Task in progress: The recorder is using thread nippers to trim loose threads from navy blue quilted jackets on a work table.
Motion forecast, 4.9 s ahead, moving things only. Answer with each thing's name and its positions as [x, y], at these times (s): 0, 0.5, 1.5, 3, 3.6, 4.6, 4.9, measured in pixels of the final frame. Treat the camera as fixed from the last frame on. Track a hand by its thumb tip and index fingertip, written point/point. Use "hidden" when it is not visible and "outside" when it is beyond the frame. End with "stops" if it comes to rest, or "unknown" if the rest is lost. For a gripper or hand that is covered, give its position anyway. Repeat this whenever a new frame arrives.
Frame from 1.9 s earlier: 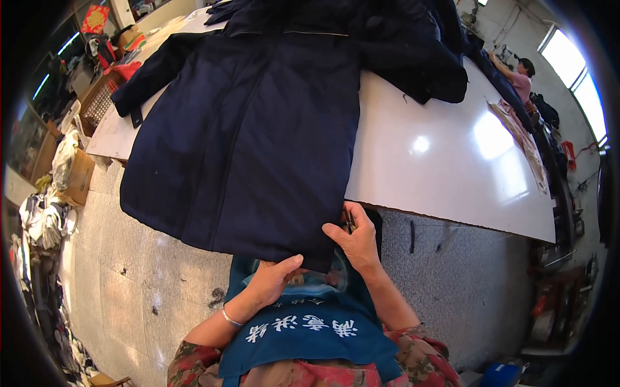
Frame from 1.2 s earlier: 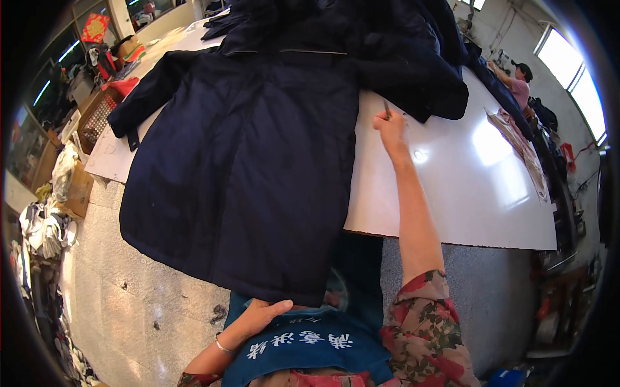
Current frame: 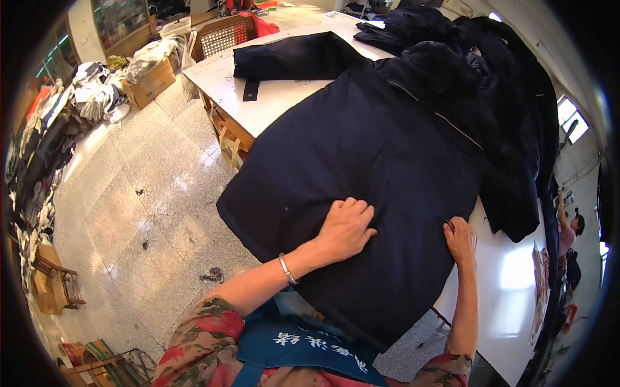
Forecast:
navy blue quilted jacket: [380, 179] [396, 170] [390, 166] [388, 166] [388, 166] [404, 192] [404, 193]
thread nippers: [450, 225] [410, 154] [377, 152] hidden [380, 155] [374, 146] [369, 158]
left hand: [371, 233]/[372, 211] [395, 286]/[403, 262] [187, 126]/[184, 125] [241, 78]/[239, 82] [226, 71]/[227, 74] [330, 234]/[334, 229] [336, 227]/[333, 195]
right hand: [448, 224]/[454, 229] [413, 156]/[413, 148] [377, 157]/[376, 144] unknown

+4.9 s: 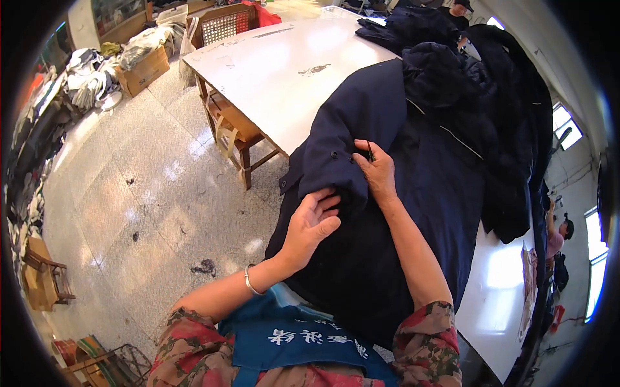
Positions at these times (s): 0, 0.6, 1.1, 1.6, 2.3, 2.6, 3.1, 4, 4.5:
thread nippers: [370, 154] [380, 151] [340, 133] [374, 153] [355, 160] [352, 163] [346, 158] [350, 155] [367, 150]
left hand: [342, 220]/[337, 189] [346, 198]/[345, 183] [340, 197]/[335, 172] [338, 194]/[336, 171] [341, 198]/[335, 173] [343, 200]/[336, 176] [342, 199]/[336, 183] [341, 203]/[333, 180] [349, 204]/[343, 183]
right hand: [356, 155]/[358, 142] [360, 154]/[360, 145] [323, 161]/[320, 151] [359, 174]/[350, 166] [347, 177]/[352, 171] [350, 178]/[355, 172] [345, 180]/[352, 172] [344, 182]/[353, 173] [347, 173]/[354, 166]

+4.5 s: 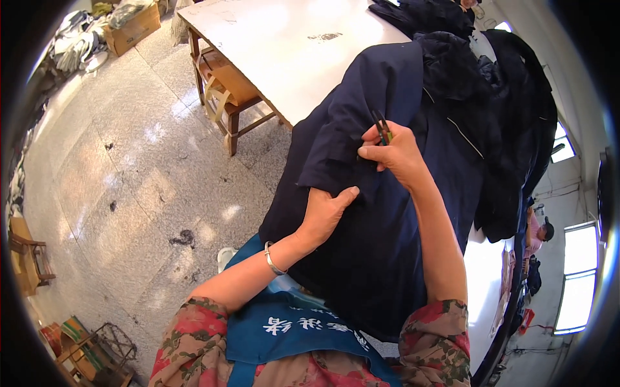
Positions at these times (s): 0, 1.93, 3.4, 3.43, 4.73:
thread nippers: [383, 131] [321, 123] [343, 147] [342, 144] [377, 134]
left hand: [356, 187]/[350, 163] [307, 119]/[306, 124] [322, 151]/[333, 158] [320, 151]/[332, 158] [310, 153]/[316, 130]
right hand: [358, 152]/[365, 145] [323, 122]/[340, 113] [342, 149]/[353, 149] [342, 147]/[352, 147] [359, 148]/[355, 135]

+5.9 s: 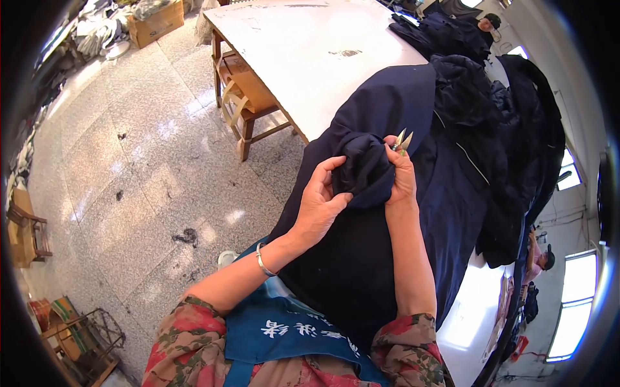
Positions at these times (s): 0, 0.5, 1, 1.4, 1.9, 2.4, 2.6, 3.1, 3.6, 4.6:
navy blue quilted jacket: [405, 193] [407, 193] [406, 193] [405, 193] [407, 195] [404, 196] [410, 200] [424, 191] [400, 187] [400, 174]
thread nippers: [401, 144] [404, 148] [390, 155] [398, 151] [396, 156] [388, 164] [383, 162] [431, 182] [415, 183] [408, 164]
left hand: [353, 194]/[346, 158] [347, 194]/[342, 181] [349, 192]/[340, 174] [338, 188]/[330, 158] [348, 198]/[337, 182] [321, 180]/[312, 180] [342, 213]/[334, 191] [255, 46]/[261, 44] [341, 104]/[334, 89] [361, 123]/[360, 122]
right hand: [384, 145]/[388, 138] [382, 149]/[386, 141] [363, 164]/[376, 148] [373, 159]/[379, 148] [367, 158]/[373, 152] [365, 167]/[371, 164] [358, 163]/[363, 162] [428, 179]/[429, 178] [412, 184]/[424, 181] [409, 168]/[417, 162]

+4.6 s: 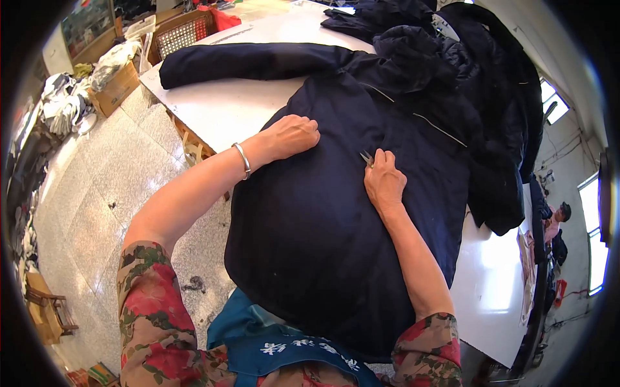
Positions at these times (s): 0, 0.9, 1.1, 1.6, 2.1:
navy blue quilted jacket: [360, 174] [358, 174] [362, 167] [376, 178] [389, 188]
thread nippers: [368, 160] [317, 134] [307, 131] [346, 166] [448, 230]
left hand: [304, 136]/[302, 136] [303, 130]/[301, 128] [297, 130]/[296, 128] [216, 107]/[217, 102] [260, 156]/[253, 128]
right hand: [371, 163]/[378, 155] [314, 138]/[326, 137] [308, 133]/[319, 135] [340, 171]/[358, 164] [442, 229]/[451, 228]

